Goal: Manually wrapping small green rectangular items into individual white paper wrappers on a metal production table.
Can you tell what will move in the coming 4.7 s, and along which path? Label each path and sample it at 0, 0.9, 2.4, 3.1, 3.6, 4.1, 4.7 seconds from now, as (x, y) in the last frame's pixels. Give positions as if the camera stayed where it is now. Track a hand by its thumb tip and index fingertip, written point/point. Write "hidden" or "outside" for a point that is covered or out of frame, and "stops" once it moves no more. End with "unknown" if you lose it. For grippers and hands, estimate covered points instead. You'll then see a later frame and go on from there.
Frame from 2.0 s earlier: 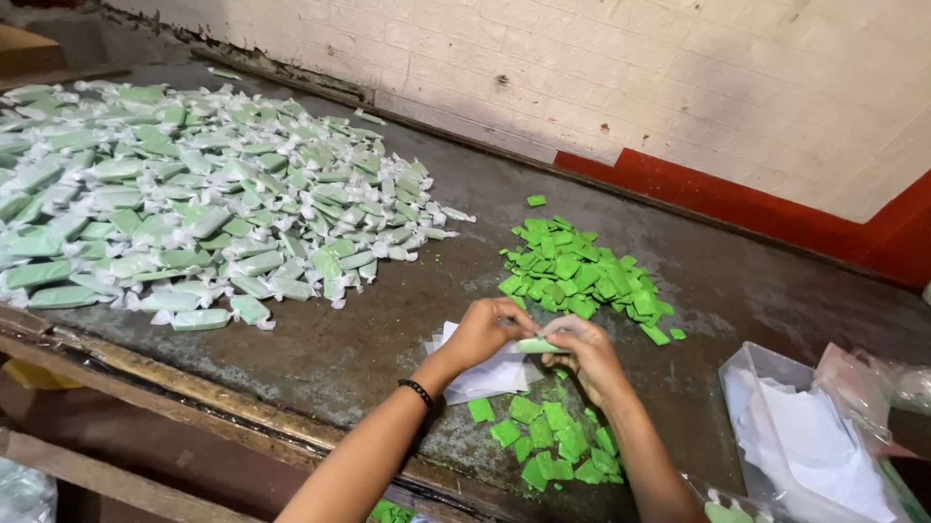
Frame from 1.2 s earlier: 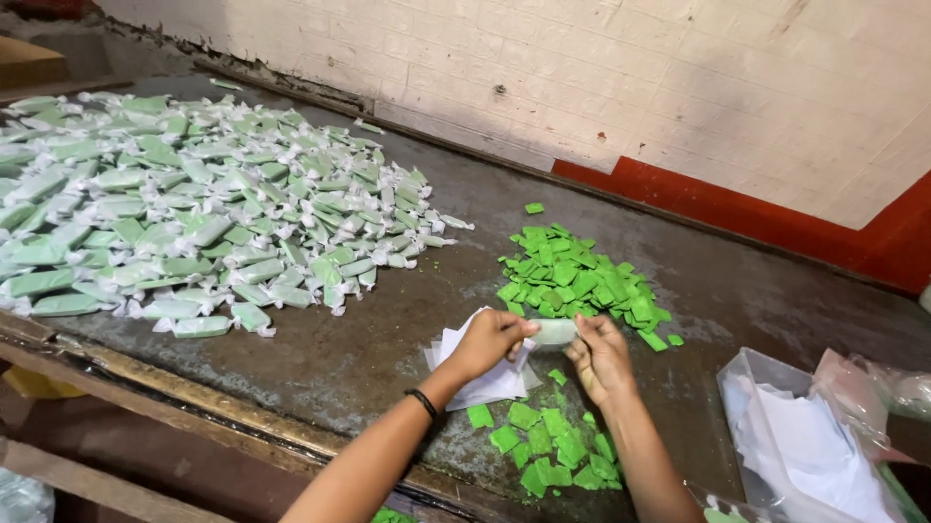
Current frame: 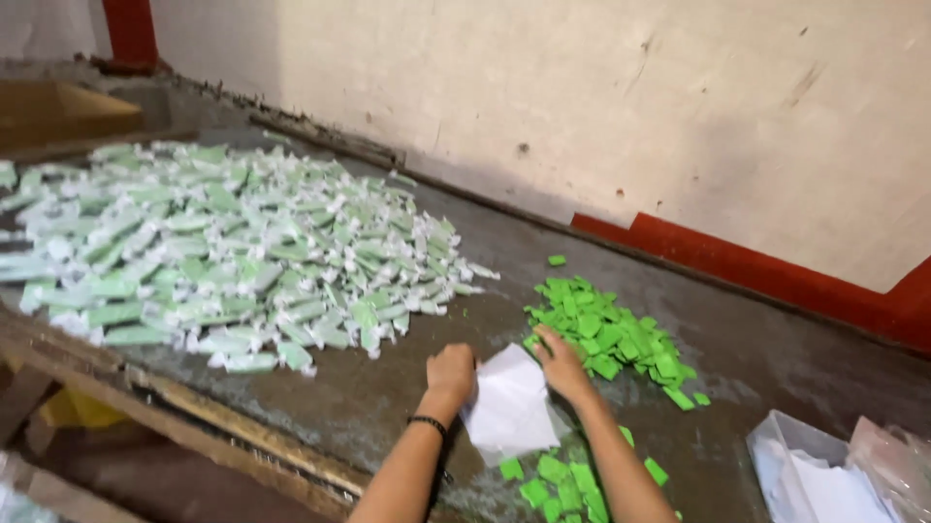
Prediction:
green rectangular piece: hidden hidden (621, 410) (528, 395) (571, 360) (563, 371) (557, 371)
white paper wrapper: (509, 395) (509, 395) (524, 382) (516, 401) (556, 361) (563, 369) (557, 371)
left hand: (470, 361)/(471, 369) (488, 385)/(484, 377) (530, 353)/(507, 363) (529, 354)/(531, 357) (562, 371)/(554, 360) (553, 368)/(551, 366) (555, 371)/(549, 369)
right hand: (535, 344)/(533, 330) (580, 424)/(584, 430) (618, 415)/(618, 401) (535, 387)/(537, 378) (587, 360)/(590, 361) (571, 378)/(573, 372) (564, 377)/(566, 370)

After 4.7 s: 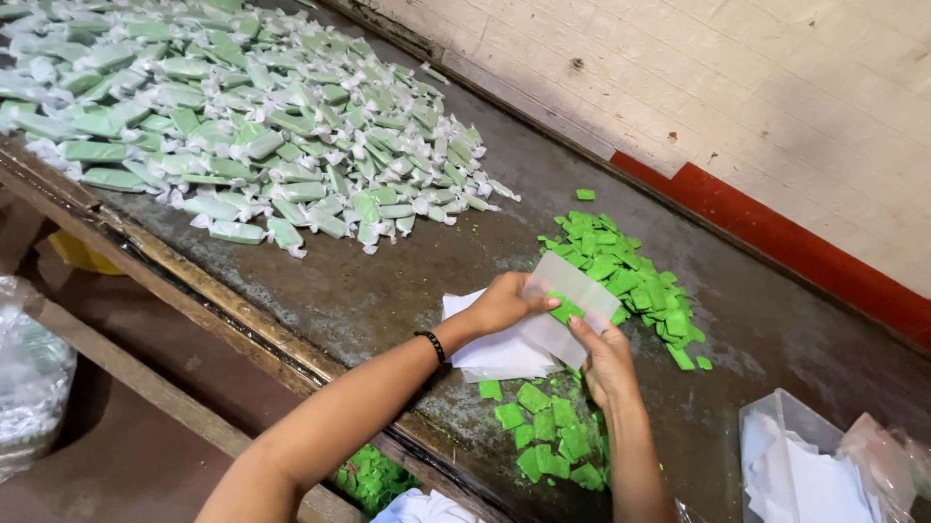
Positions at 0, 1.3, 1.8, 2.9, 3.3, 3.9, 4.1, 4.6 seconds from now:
green rectangular piece: (564, 308) (564, 310) (586, 312) (570, 316) (576, 318) (585, 340) (575, 176) hidden
white paper wrapper: (564, 308) (564, 310) (585, 308) (570, 315) (576, 318) (585, 340) (574, 176) hidden
left hand: (562, 307)/(556, 304) (558, 306)/(551, 307) (553, 341)/(572, 257) (565, 328)/(564, 311) (562, 326)/(572, 306) (578, 356)/(567, 347) (550, 236)/(534, 197) (496, 327)/(492, 298)
right hand: (570, 316)/(574, 309) (578, 319)/(579, 314) (592, 324)/(593, 322) (578, 331)/(586, 325) (600, 320)/(606, 328) (599, 343)/(605, 338) (637, 324)/(640, 324) (590, 350)/(583, 326)

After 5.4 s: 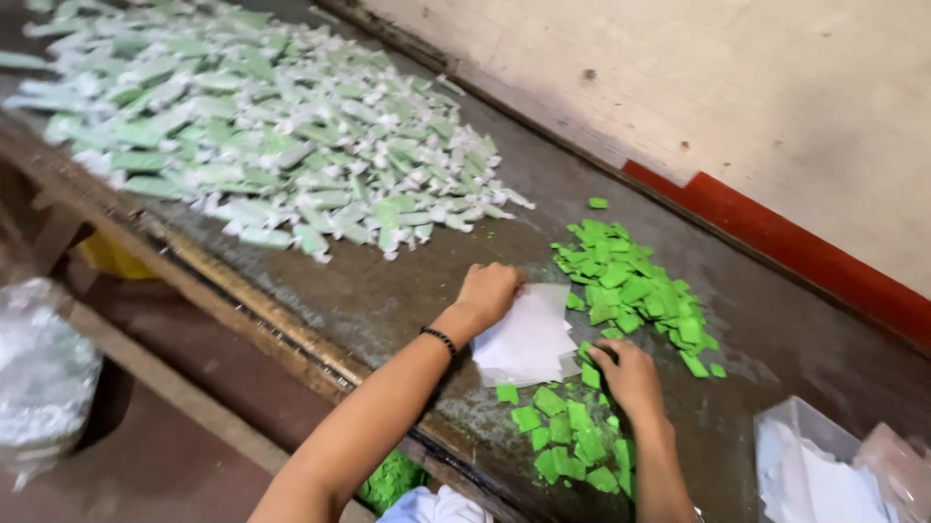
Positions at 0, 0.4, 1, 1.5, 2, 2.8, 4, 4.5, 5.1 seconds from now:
green rectangular piece: (588, 350) (593, 342) (602, 328) (610, 316) (582, 311) (581, 316) (610, 314) (572, 324) (589, 320)
white paper wrapper: (527, 325) (551, 338) (580, 309) (561, 294) (596, 298) (601, 312) (630, 302) (599, 310) (625, 306)
left hand: (519, 293)/(522, 292) (555, 314)/(559, 313) (562, 313)/(557, 305) (549, 297)/(548, 295) (570, 314)/(569, 308) (579, 324)/(576, 301) (559, 301)/(579, 241) (571, 315)/(569, 306) (576, 315)/(577, 313)
right hand: (589, 349)/(593, 344) (604, 341)/(589, 324) (624, 321)/(616, 331) (619, 330)/(617, 308) (591, 320)/(605, 301) (588, 327)/(591, 324) (621, 324)/(625, 324) (583, 330)/(611, 297) (599, 331)/(602, 323)

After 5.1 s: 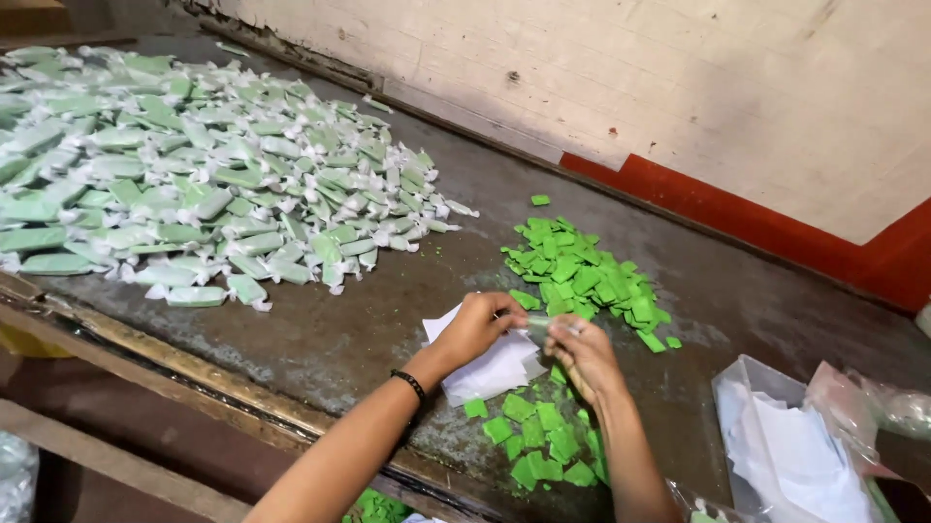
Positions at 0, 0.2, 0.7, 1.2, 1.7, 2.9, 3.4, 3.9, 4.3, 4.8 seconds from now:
green rectangular piece: (540, 323) (538, 325) (552, 343) hidden hidden hidden hidden hidden hidden hidden
white paper wrapper: (540, 323) (538, 325) (552, 343) hidden hidden hidden hidden hidden hidden hidden
white paper wrapper: hidden hidden (477, 337) (477, 337) (477, 337) (494, 333) (526, 331) (540, 326) (542, 326) (558, 321)
left hand: (525, 321)/(526, 318) (526, 330)/(536, 311) (539, 355)/(530, 353) (475, 266)/(453, 248) (451, 315)/(453, 316) (497, 300)/(496, 303) (523, 332)/(518, 286) (522, 325)/(521, 277) (523, 323)/(523, 280) (518, 324)/(517, 295)
right hand: (552, 331)/(555, 322) (561, 324)/(559, 322) (565, 321)/(579, 329) (585, 339)/(587, 330) (582, 339)/(559, 312) (542, 329)/(544, 315) (542, 330)/(567, 293) (540, 323)/(544, 333) (542, 329)/(544, 330) (557, 322)/(558, 322)

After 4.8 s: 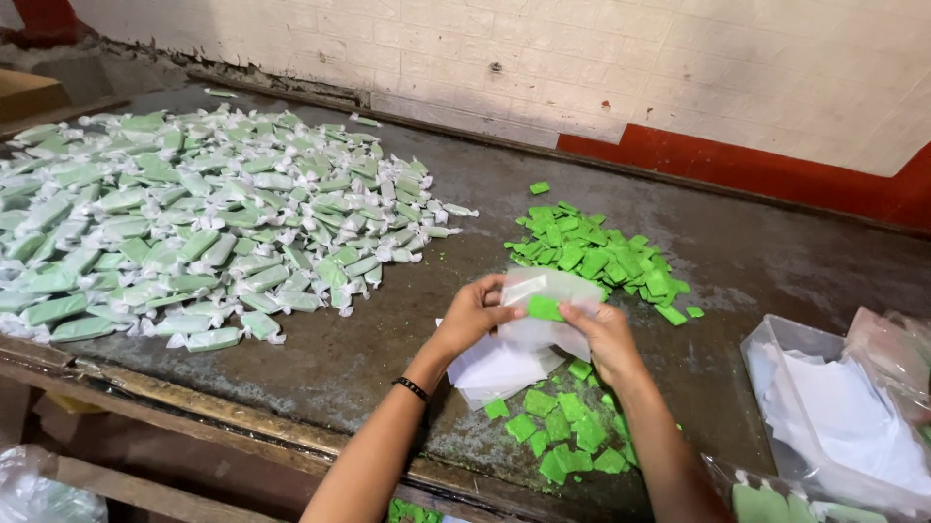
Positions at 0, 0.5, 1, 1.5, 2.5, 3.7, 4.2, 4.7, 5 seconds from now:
green rectangular piece: (544, 308) (542, 317) (541, 312) (541, 321) (552, 324) (520, 236) hidden hidden hidden
white paper wrapper: (548, 309) (548, 314) (545, 311) (550, 312) (552, 323) (520, 236) hidden hidden hidden
green rectangular piece: (531, 292) (531, 292) (531, 292) (531, 292) (531, 292) (531, 292) (532, 290) (551, 309) (564, 309)
white paper wrapper: hidden hidden hidden hidden hidden (507, 341) (507, 341) (504, 318) (504, 305)
left hand: (522, 316)/(517, 286) (531, 329)/(531, 319) (505, 306)/(506, 255) (540, 334)/(543, 316) (542, 350)/(542, 318) (486, 266)/(491, 257) (479, 331)/(466, 304) (471, 305)/(468, 306) (471, 292)/(466, 299)
right hand: (561, 307)/(562, 308) (546, 318)/(549, 315) (557, 318)/(560, 308) (556, 324)/(558, 321) (564, 317)/(560, 307) (593, 285)/(582, 292) (541, 304)/(532, 278) (567, 305)/(571, 306) (571, 327)/(564, 320)

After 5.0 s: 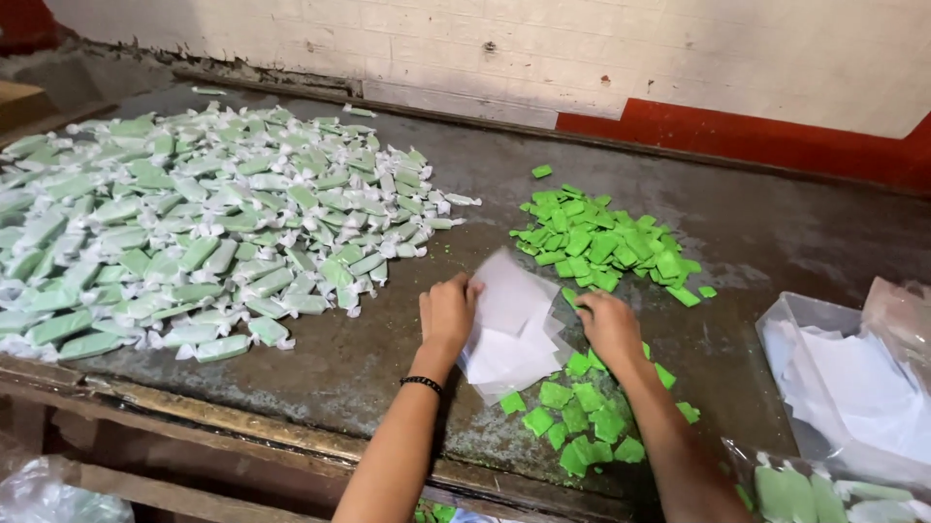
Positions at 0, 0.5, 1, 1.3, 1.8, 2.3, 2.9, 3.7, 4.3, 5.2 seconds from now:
green rectangular piece: (572, 298) (565, 335) (542, 293) (528, 306) (533, 298) (531, 298) (546, 292) (524, 301) (544, 313) (546, 291)
white paper wrapper: (511, 301) (509, 311) (524, 309) (525, 316) (534, 304) (535, 298) (548, 294) (533, 297) (544, 311) (547, 293)
left hand: (475, 286)/(470, 293) (475, 281)/(465, 281) (491, 281)/(500, 284) (524, 308)/(490, 262) (525, 301)/(506, 255) (526, 299)/(509, 263) (488, 265)/(497, 250) (523, 294)/(515, 290) (542, 307)/(541, 296) (531, 282)/(518, 309)
right hand: (579, 316)/(572, 308) (564, 340)/(570, 331) (559, 300)/(543, 297) (547, 292)/(545, 273) (591, 274)/(594, 270) (544, 303)/(550, 300) (556, 295)/(556, 288) (535, 304)/(546, 296) (550, 304)/(549, 294) (569, 280)/(578, 284)

